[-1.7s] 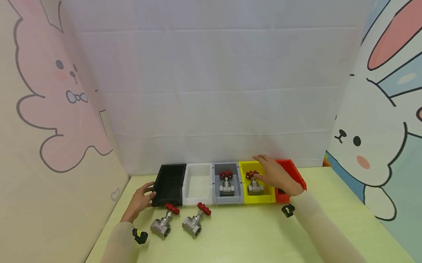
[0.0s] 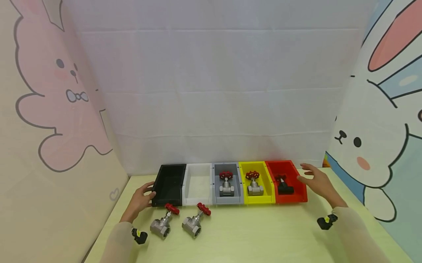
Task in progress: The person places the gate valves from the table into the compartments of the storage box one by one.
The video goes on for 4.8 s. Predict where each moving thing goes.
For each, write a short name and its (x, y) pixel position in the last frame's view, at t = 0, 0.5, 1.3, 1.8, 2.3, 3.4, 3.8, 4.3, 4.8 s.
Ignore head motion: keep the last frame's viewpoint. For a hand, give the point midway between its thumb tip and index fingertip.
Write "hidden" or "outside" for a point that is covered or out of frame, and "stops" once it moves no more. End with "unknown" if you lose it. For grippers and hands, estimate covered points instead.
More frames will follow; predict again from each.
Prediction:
left hand: (154, 187) (153, 188) (154, 188) (154, 188) (152, 189) (166, 197) (176, 203) (187, 217) (195, 221)
right hand: (298, 170) (302, 175) (299, 180) stops

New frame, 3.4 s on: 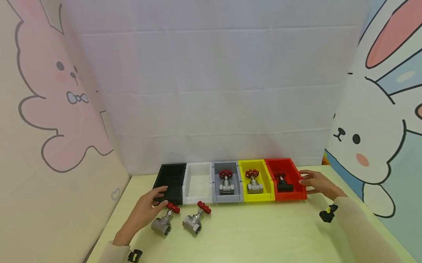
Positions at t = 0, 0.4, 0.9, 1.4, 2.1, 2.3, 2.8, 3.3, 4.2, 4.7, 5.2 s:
silver gate valve with red handwheel: (196, 221) (196, 221) (196, 221) (196, 221) (196, 221) (196, 221) (196, 222) (196, 222) (197, 220) (195, 212) (194, 204)
left hand: (166, 196) (176, 202) (188, 215) (195, 220) (197, 219) (198, 219) (200, 221) (201, 220) (202, 219) (199, 210) (198, 202)

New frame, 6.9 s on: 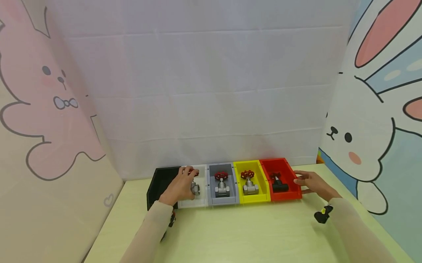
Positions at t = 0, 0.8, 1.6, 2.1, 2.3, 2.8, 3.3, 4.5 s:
left hand: (195, 184) (199, 184) (200, 186) (199, 185) (199, 185) (199, 185) (200, 185) (184, 200)

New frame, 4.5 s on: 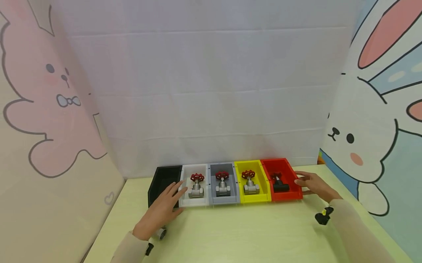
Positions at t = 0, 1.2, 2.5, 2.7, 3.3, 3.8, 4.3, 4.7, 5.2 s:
silver gate valve with red handwheel: (160, 229) (160, 229) (161, 227) (161, 227) (162, 225) (161, 216) (161, 204) (163, 196) (165, 189)
left hand: (184, 199) (166, 223) (163, 222) (162, 223) (164, 222) (162, 212) (162, 201) (164, 193) (167, 187)

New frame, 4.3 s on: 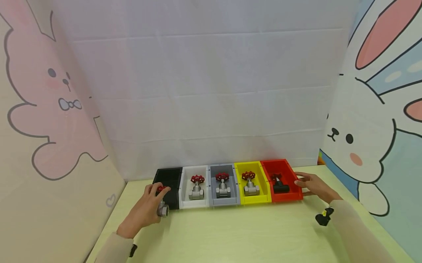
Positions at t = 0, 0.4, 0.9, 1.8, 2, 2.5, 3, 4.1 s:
silver gate valve with red handwheel: (161, 205) (163, 198) (165, 191) (167, 189) (168, 190) (169, 191) stops
left hand: (163, 202) (164, 195) (167, 189) (169, 187) stops

